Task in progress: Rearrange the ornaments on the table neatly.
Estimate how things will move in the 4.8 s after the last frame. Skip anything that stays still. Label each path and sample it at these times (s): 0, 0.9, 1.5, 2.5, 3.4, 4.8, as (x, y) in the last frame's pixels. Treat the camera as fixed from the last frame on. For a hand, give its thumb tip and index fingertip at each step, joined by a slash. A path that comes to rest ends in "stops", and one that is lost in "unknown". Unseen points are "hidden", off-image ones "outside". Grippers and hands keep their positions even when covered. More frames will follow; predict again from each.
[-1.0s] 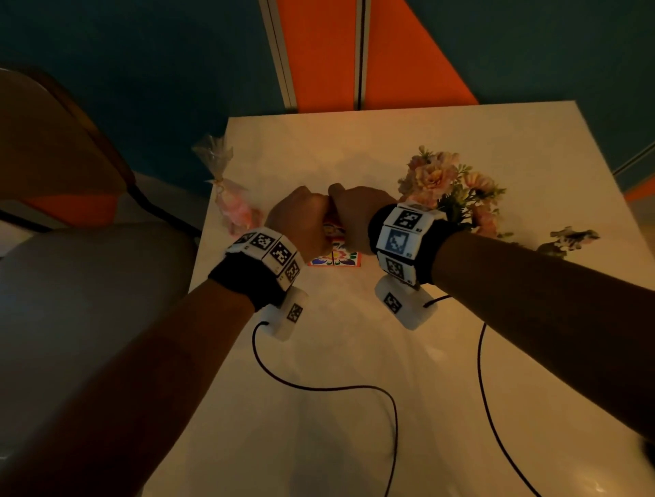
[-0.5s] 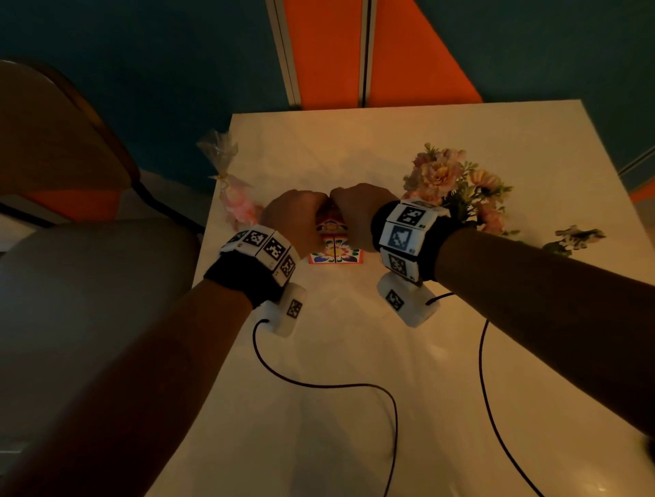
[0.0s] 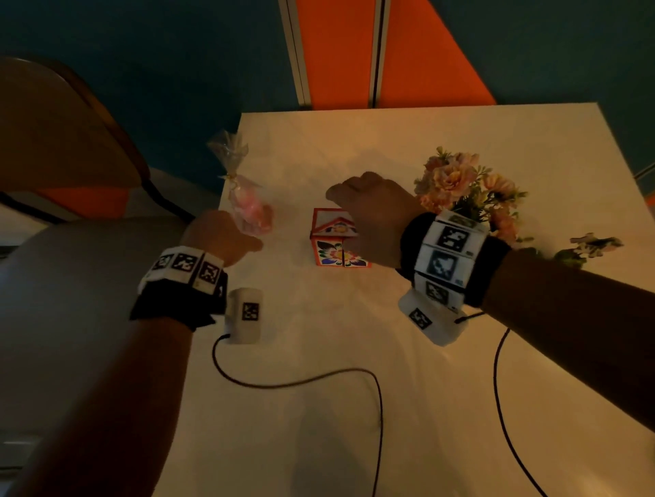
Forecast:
pink ornament in clear wrap: (247, 200) (274, 219) (280, 227) (281, 222) stops
pot of pink flowers: (466, 200) (466, 200) (466, 200) (466, 200) (466, 200) (455, 219)
left hand: (265, 243)/(243, 240) (284, 234)/(273, 223) (290, 244)/(264, 226) (299, 238)/(280, 230) (334, 233)/(333, 202) (432, 280)/(426, 262)
right hand: (346, 238)/(331, 192) (424, 405)/(409, 382) (360, 292)/(339, 261) (340, 233)/(321, 201) (356, 228)/(352, 214) (453, 272)/(447, 257)

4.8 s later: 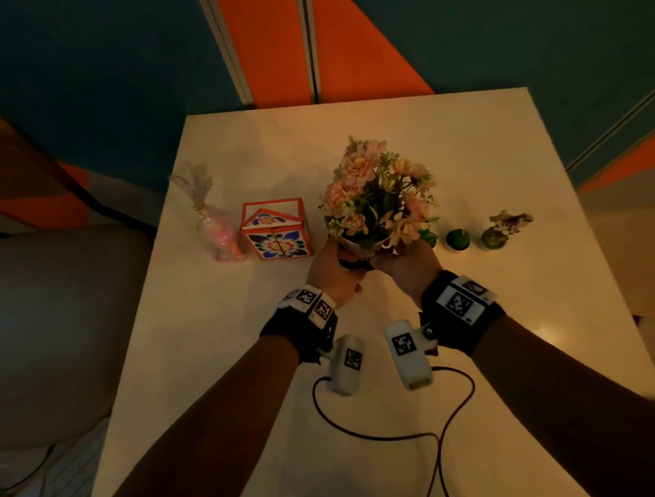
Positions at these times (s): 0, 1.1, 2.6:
small green cactus ornament: (428, 239) (428, 242) (416, 233)
left hand: (363, 267)/(355, 249) (431, 249)/(433, 217) (450, 252)/(457, 214)
right hand: (376, 257)/(373, 242) (462, 255)/(468, 212) (498, 261)/(518, 238)

